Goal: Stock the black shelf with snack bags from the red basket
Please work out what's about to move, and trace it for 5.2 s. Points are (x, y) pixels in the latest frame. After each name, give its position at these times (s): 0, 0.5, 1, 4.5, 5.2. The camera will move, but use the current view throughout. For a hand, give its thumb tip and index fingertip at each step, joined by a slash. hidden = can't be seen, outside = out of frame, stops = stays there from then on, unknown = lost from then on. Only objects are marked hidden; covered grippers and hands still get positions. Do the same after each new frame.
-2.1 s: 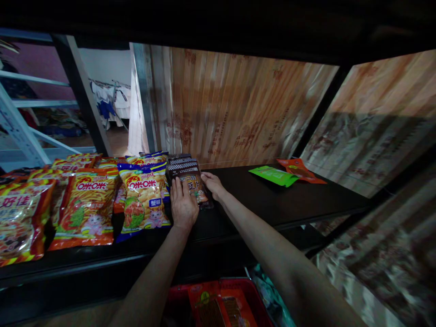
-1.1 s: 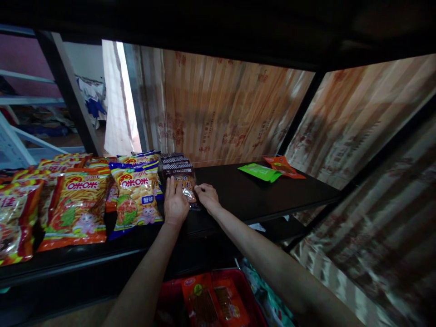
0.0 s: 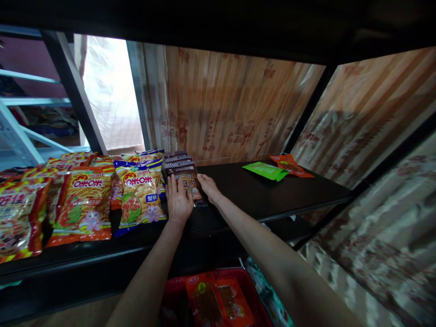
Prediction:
brown potato chip bag with checkered top: (185, 183) (184, 182) (184, 184) (185, 194) (185, 194)
brown potato chip bag with checkered top: hidden hidden hidden outside (210, 322)
left hand: (187, 191)/(182, 178) (187, 189)/(181, 178) (188, 190)/(183, 178) outside outside/(197, 308)
right hand: (198, 174)/(194, 177) (197, 177)/(193, 176) (205, 178)/(202, 178) (241, 307)/(235, 297) (233, 318)/(229, 304)

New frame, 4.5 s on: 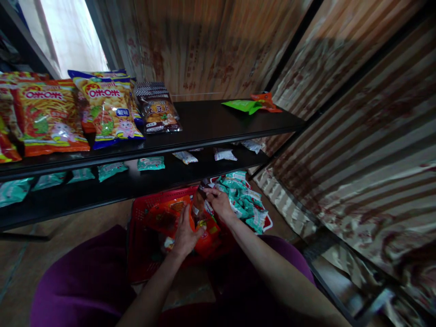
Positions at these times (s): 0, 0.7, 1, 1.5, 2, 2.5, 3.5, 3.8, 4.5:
brown potato chip bag with checkered top: (200, 205) (183, 199) (186, 200) (190, 200) (196, 211) (202, 206) (194, 202) (185, 194) (193, 178)
left hand: (201, 226)/(191, 206) (177, 201)/(176, 195) (172, 192)/(170, 192) (183, 180)/(181, 180) (187, 179)/(182, 182) (186, 181)/(185, 186) (182, 186)/(181, 190) (169, 182)/(169, 184) (190, 198)/(187, 194)
right hand: (206, 192)/(203, 190) (199, 195)/(198, 192) (197, 197)/(195, 194) (205, 187)/(203, 183) (207, 180)/(206, 182) (211, 176)/(211, 179) (209, 177)/(207, 181) (201, 188)/(200, 190) (208, 189)/(210, 185)

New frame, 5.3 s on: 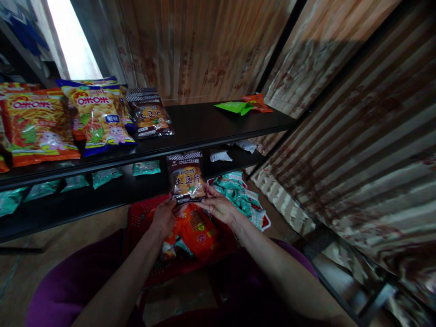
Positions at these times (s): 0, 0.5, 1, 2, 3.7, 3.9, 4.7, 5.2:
brown potato chip bag with checkered top: (187, 178) (186, 180) (189, 183) (184, 201) (186, 197) (191, 204) (183, 210) (189, 207)
left hand: (177, 199)/(177, 196) (174, 200)/(177, 196) (176, 203)/(179, 201) (168, 179)/(166, 180) (178, 195)/(178, 194) (180, 200)/(182, 197) (171, 193)/(170, 195) (171, 188)/(174, 192)

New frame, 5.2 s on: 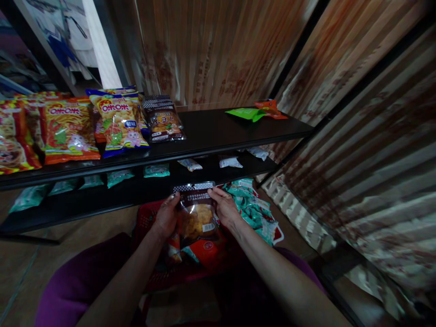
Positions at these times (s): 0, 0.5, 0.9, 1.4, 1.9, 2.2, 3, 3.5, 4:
brown potato chip bag with checkered top: (198, 213) (204, 209) (207, 208) (190, 194) (193, 193) (193, 193) (192, 194) (198, 206) (194, 198)
left hand: (181, 192)/(184, 196) (188, 200)/(191, 196) (199, 213)/(198, 204) (187, 201)/(185, 195) (188, 198)/(186, 195) (189, 198)/(186, 195) (190, 209)/(185, 194) (194, 220)/(188, 198) (192, 218)/(182, 195)
right hand: (207, 191)/(208, 187) (214, 187)/(218, 185) (217, 184)/(221, 184) (209, 209)/(210, 208) (205, 210)/(211, 213) (205, 211)/(210, 211) (214, 204)/(215, 208) (210, 200)/(212, 199) (212, 200)/(215, 190)

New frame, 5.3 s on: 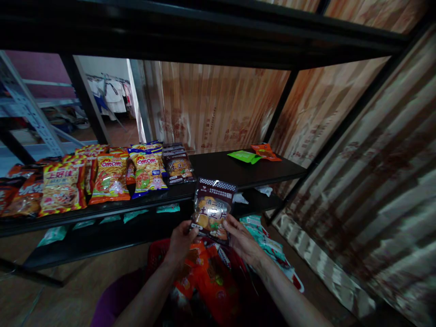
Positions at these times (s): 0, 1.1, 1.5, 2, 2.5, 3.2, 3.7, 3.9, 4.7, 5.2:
brown potato chip bag with checkered top: (212, 210) (184, 166) stops
left hand: (200, 229)/(198, 226) (178, 190)/(180, 184) (182, 184)/(180, 172) (184, 182)/(182, 170) stops
right hand: (221, 222)/(218, 215) (192, 172)/(193, 166) (190, 173)/(190, 168) (192, 161)/(191, 164) (191, 162)/(192, 163) (192, 162)/(192, 160) (190, 157)/(190, 159) (190, 156)/(187, 160) (192, 161)/(192, 163) (192, 163)/(192, 167)

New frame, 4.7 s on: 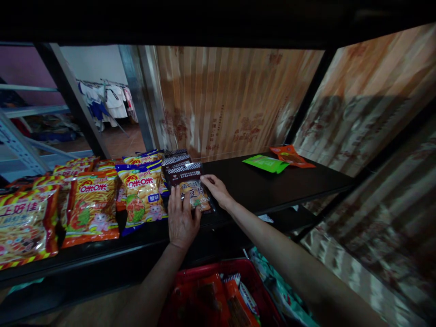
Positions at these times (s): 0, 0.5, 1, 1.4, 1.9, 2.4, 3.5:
left hand: (195, 207)/(190, 192) (194, 206)/(187, 191) (196, 206)/(187, 192) (195, 206)/(187, 191) (195, 205)/(188, 190) (194, 205)/(188, 189) (192, 203)/(181, 187)
right hand: (201, 177)/(200, 179) (200, 180)/(200, 184) (203, 167)/(200, 170) (195, 167)/(194, 169) (196, 173)/(196, 171) (192, 166)/(192, 164) (196, 165)/(198, 166)

